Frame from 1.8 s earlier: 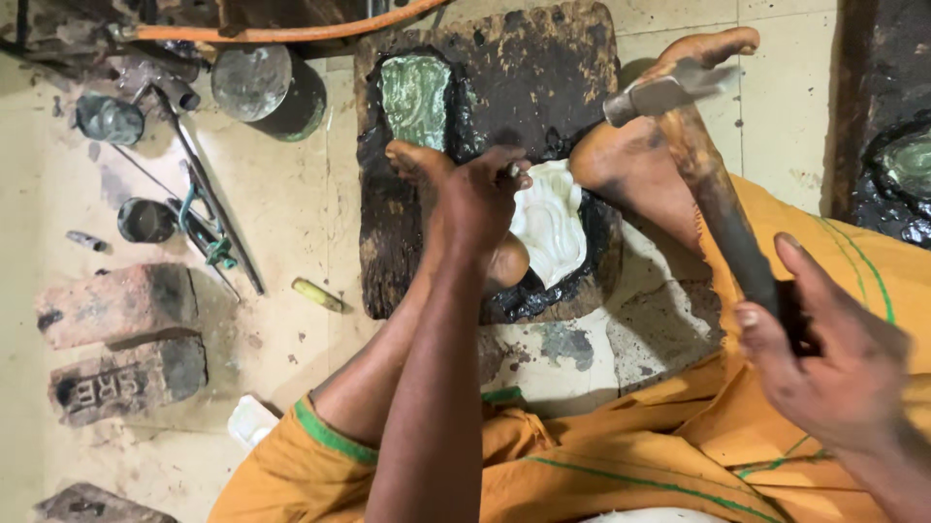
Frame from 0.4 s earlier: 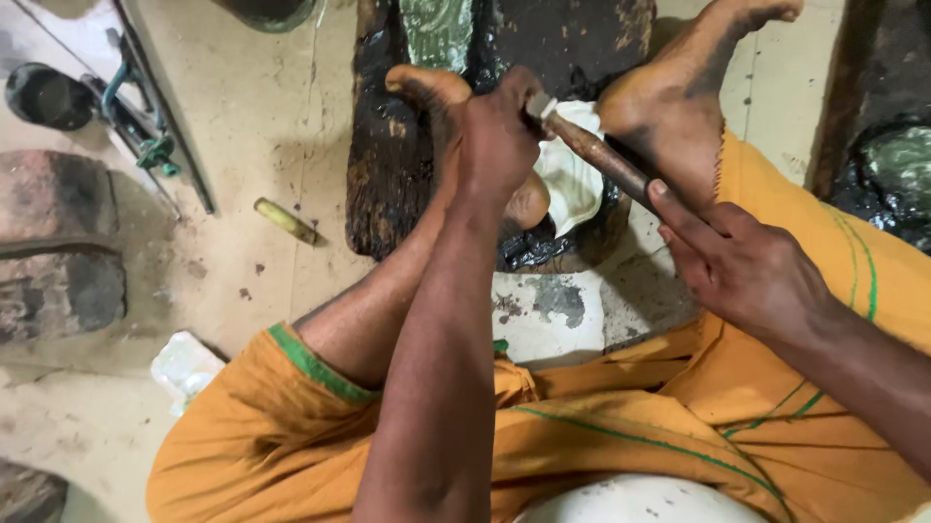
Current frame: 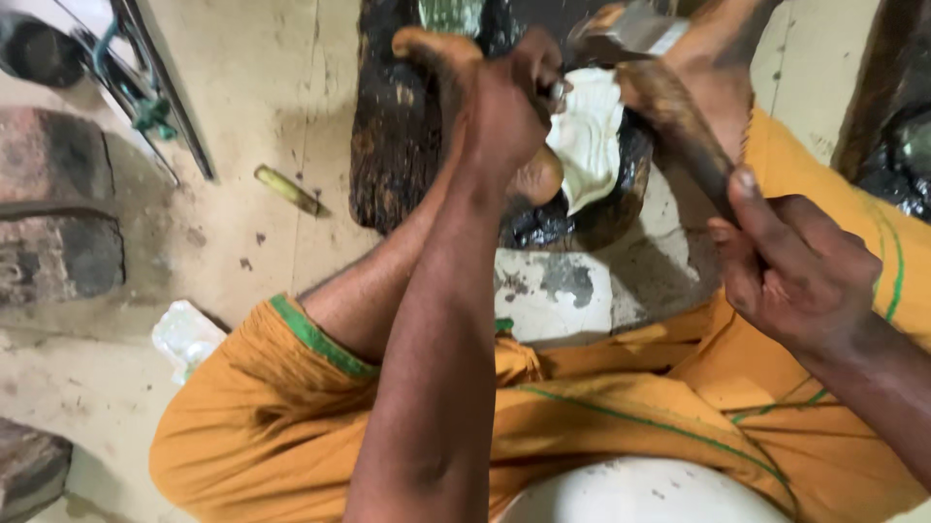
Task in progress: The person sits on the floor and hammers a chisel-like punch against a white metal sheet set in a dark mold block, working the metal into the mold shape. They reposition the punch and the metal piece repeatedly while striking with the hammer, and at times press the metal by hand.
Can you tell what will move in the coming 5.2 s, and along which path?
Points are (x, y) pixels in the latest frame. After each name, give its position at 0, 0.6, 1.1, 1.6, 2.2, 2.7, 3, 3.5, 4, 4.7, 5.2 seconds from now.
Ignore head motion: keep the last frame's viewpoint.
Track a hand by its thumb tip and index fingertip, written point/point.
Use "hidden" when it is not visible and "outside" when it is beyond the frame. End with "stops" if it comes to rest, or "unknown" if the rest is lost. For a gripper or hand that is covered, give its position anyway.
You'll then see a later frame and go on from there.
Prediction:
wooden-handled hammer: (687, 134) (694, 141) (671, 124) (655, 146) (652, 167) (647, 160) (651, 148) (625, 160) (670, 139) (717, 122) (679, 88)
small steel punch: (554, 92) (559, 92) (558, 103) (554, 108) (550, 128) (549, 127) (542, 131) (529, 126) (531, 130) (518, 123) (510, 127)
left hand: (528, 93)/(548, 68) (532, 95)/(542, 72) (528, 110)/(549, 64) (541, 116)/(554, 75) (543, 127)/(556, 91) (524, 126)/(546, 76) (515, 128)/(544, 76) (514, 143)/(536, 70) (509, 146)/(540, 76) (494, 141)/(533, 93) (497, 143)/(523, 57)
right hand: (715, 218)/(713, 168) (716, 219)/(711, 166) (711, 218)/(712, 165) (712, 232)/(712, 187) (704, 251)/(705, 209) (708, 256)/(715, 205) (711, 248)/(718, 184) (696, 247)/(701, 187) (688, 244)/(697, 190) (723, 194)/(752, 127) (685, 160)/(699, 81)

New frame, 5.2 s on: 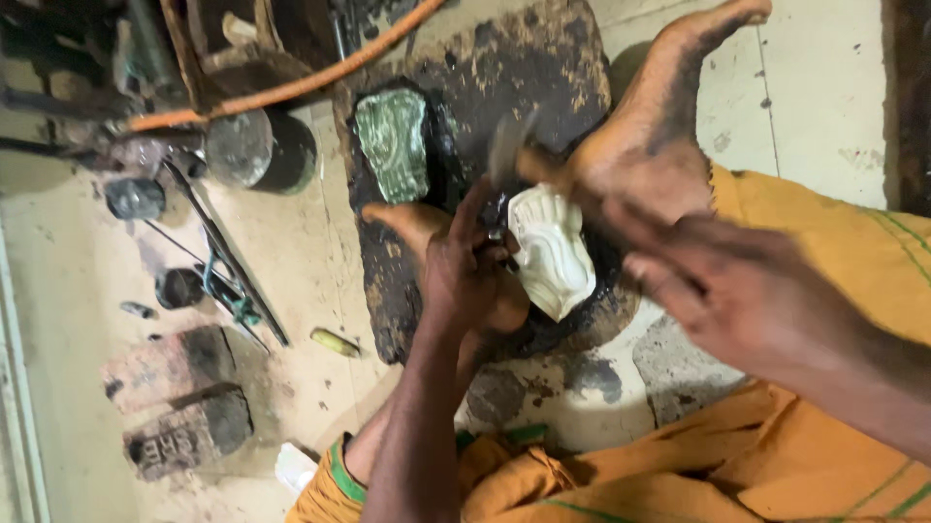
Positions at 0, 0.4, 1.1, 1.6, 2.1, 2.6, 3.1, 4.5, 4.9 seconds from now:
wooden-handled hammer: (596, 206) (582, 194) (744, 217) (601, 125) (555, 183) (588, 142) (564, 139) (746, 241) (726, 225)
small steel punch: (493, 240) (497, 238) (537, 162) (533, 157) (514, 167) (507, 169) (515, 167) (477, 178) hidden
left hand: (489, 255)/(483, 181) (487, 249)/(480, 175) (535, 155)/(546, 131) (541, 170)/(523, 119) (529, 166)/(507, 129) (521, 170)/(487, 126) (523, 170)/(492, 124) (499, 186)/(498, 183) (561, 257)/(556, 247)
right hand: (631, 268)/(610, 198) (615, 273)/(587, 208) (771, 282)/(779, 215) (643, 182)/(626, 117) (614, 235)/(590, 189) (651, 214)/(624, 143) (615, 215)/(584, 155) (757, 302)/(766, 245) (724, 275)/(741, 217)

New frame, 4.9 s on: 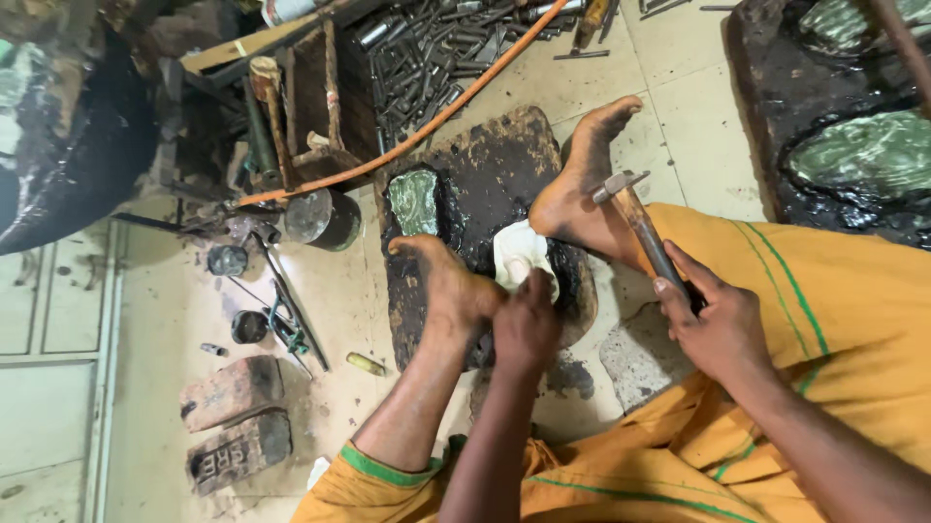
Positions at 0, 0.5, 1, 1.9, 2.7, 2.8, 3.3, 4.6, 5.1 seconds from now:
wooden-handled hammer: (653, 250) (689, 252) (700, 254) (657, 225) (615, 237) (631, 218) (661, 166) (590, 201) (608, 144)
small steel punch: hidden hidden hidden (526, 203) (547, 206) (547, 206) (553, 201) (541, 201) (530, 203)
left hand: (544, 288)/(540, 282) (545, 276)/(539, 265) (544, 264)/(539, 264) (526, 211)/(536, 211) (547, 221)/(550, 223) (550, 219)/(553, 221) (556, 212)/(561, 214) (553, 212)/(551, 208) (542, 208)/(531, 212)
right hand: (657, 286)/(665, 244) (691, 285)/(705, 245) (705, 306)/(718, 250) (660, 266)/(665, 218) (654, 256)/(657, 216) (655, 250)/(660, 212) (654, 233)/(656, 189) (634, 218)/(628, 184) (624, 224)/(610, 191)

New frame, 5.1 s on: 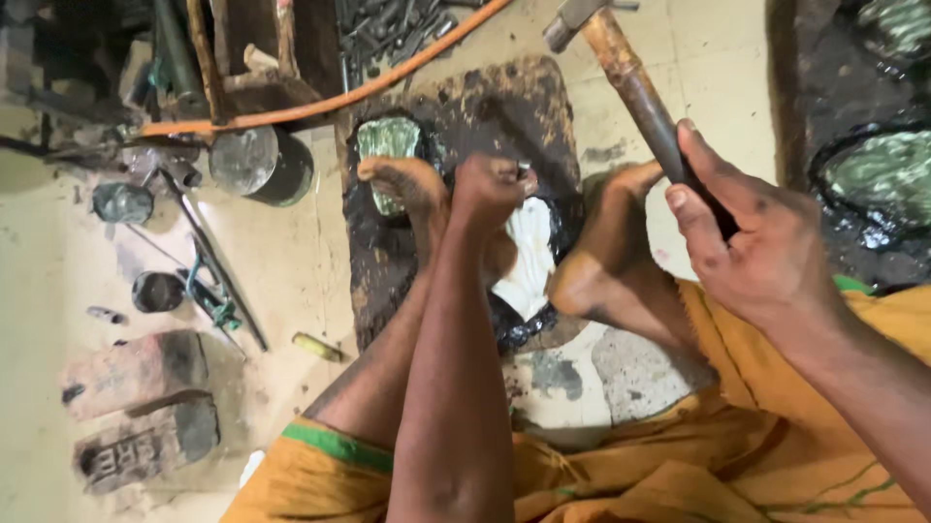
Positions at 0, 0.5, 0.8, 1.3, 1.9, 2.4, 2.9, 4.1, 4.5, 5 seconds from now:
wooden-handled hammer: (653, 123) (660, 250) (667, 235) (647, 243) (655, 249) (611, 267) (619, 290) (617, 274) (673, 258) (649, 268)
small steel punch: (519, 173) (544, 180) (549, 185) (555, 184) (555, 191) (551, 194) (557, 200) (543, 207) stops
left hand: (533, 180)/(518, 183) (549, 188)/(546, 179) (555, 191)/(547, 178) (557, 190)/(556, 179) (559, 199)/(553, 188) (555, 204)/(550, 192) (551, 206)/(552, 202) (523, 235)/(534, 222) (512, 230)/(535, 219) (520, 234)/(533, 225)
right hand: (655, 220)/(643, 179) (669, 308)/(685, 260) (659, 303)/(676, 257) (662, 305)/(677, 264) (653, 314)/(673, 276) (630, 325)/(653, 283) (640, 334)/(658, 301) (635, 332)/(650, 301) (641, 328)/(655, 287) (647, 324)/(668, 282)

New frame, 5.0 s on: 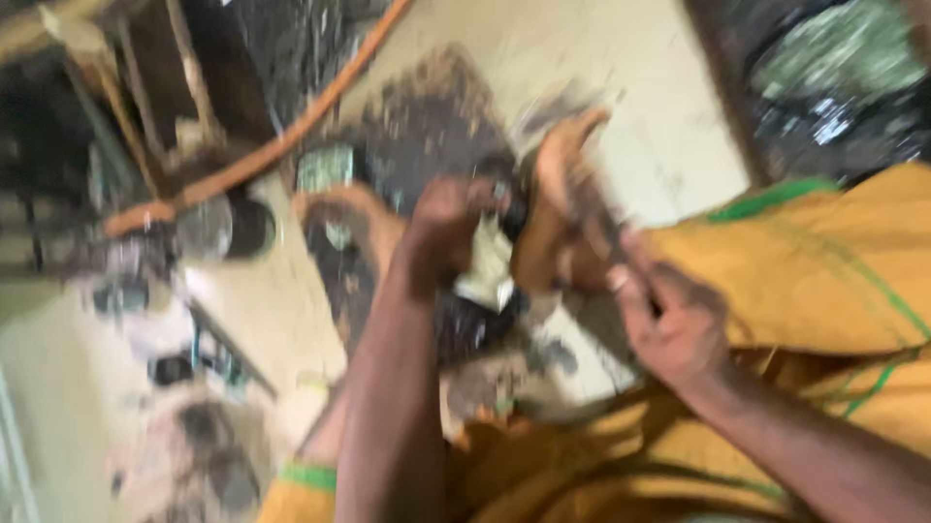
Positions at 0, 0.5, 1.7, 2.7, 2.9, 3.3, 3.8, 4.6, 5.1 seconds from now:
wooden-handled hammer: (599, 221) (586, 228) (575, 225) (561, 240) (547, 234) (554, 243) (585, 234) (555, 177) (549, 191)
small steel punch: (498, 190) (494, 193) (479, 195) (476, 193) (475, 197) (485, 200) (483, 192) (485, 185) (483, 181)
left hand: (484, 222)/(494, 209) (478, 223)/(492, 207) (474, 199)/(487, 172) (476, 195)/(457, 146) (467, 196)/(452, 147) (484, 198)/(467, 150) (490, 194)/(468, 150) (487, 186)/(457, 122) (487, 189)/(456, 123)
right hand: (614, 277)/(621, 230) (611, 268)/(614, 231) (603, 288)/(604, 233) (591, 290)/(585, 248) (591, 294)/(582, 252) (597, 294)/(593, 257) (595, 285)/(589, 241) (598, 208)/(585, 164) (594, 207)/(579, 171)

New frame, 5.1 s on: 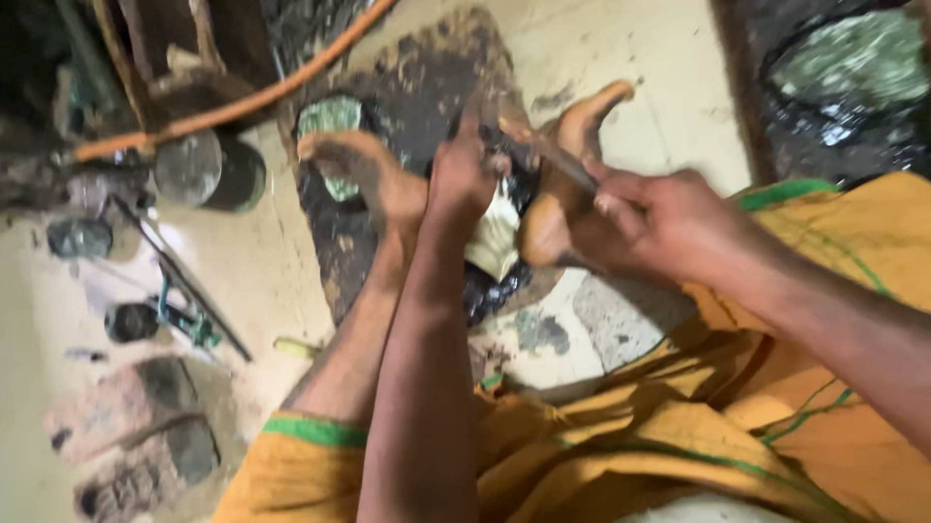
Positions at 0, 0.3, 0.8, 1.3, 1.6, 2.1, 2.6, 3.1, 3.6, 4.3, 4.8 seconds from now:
wooden-handled hammer: (567, 164) (565, 161) (623, 113) (588, 191) (612, 210) (661, 180) (633, 199) (672, 193) (620, 222) (602, 175) (586, 181)
small steel punch: (492, 154) (494, 155) (492, 159) (500, 169) (499, 172) (504, 177) (515, 184) (524, 181) (527, 188) (450, 117) hidden
left hand: (494, 163)/(472, 90) (492, 163)/(476, 90) (499, 168)/(474, 92) (510, 176)/(501, 112) (506, 177)/(498, 118) (518, 181)/(514, 133) (514, 186)/(519, 134) (528, 186)/(528, 133) (525, 192)/(533, 139) (473, 130)/(453, 81) (505, 184)/(488, 164)
right hand: (611, 184)/(599, 148) (608, 166)/(597, 132) (620, 194)/(609, 150) (629, 234)/(621, 190) (640, 263)/(641, 214) (632, 255)/(638, 204) (626, 255)/(635, 208) (660, 260)/(680, 210) (628, 264)/(636, 222) (613, 216)/(617, 161) (601, 212)/(595, 162)

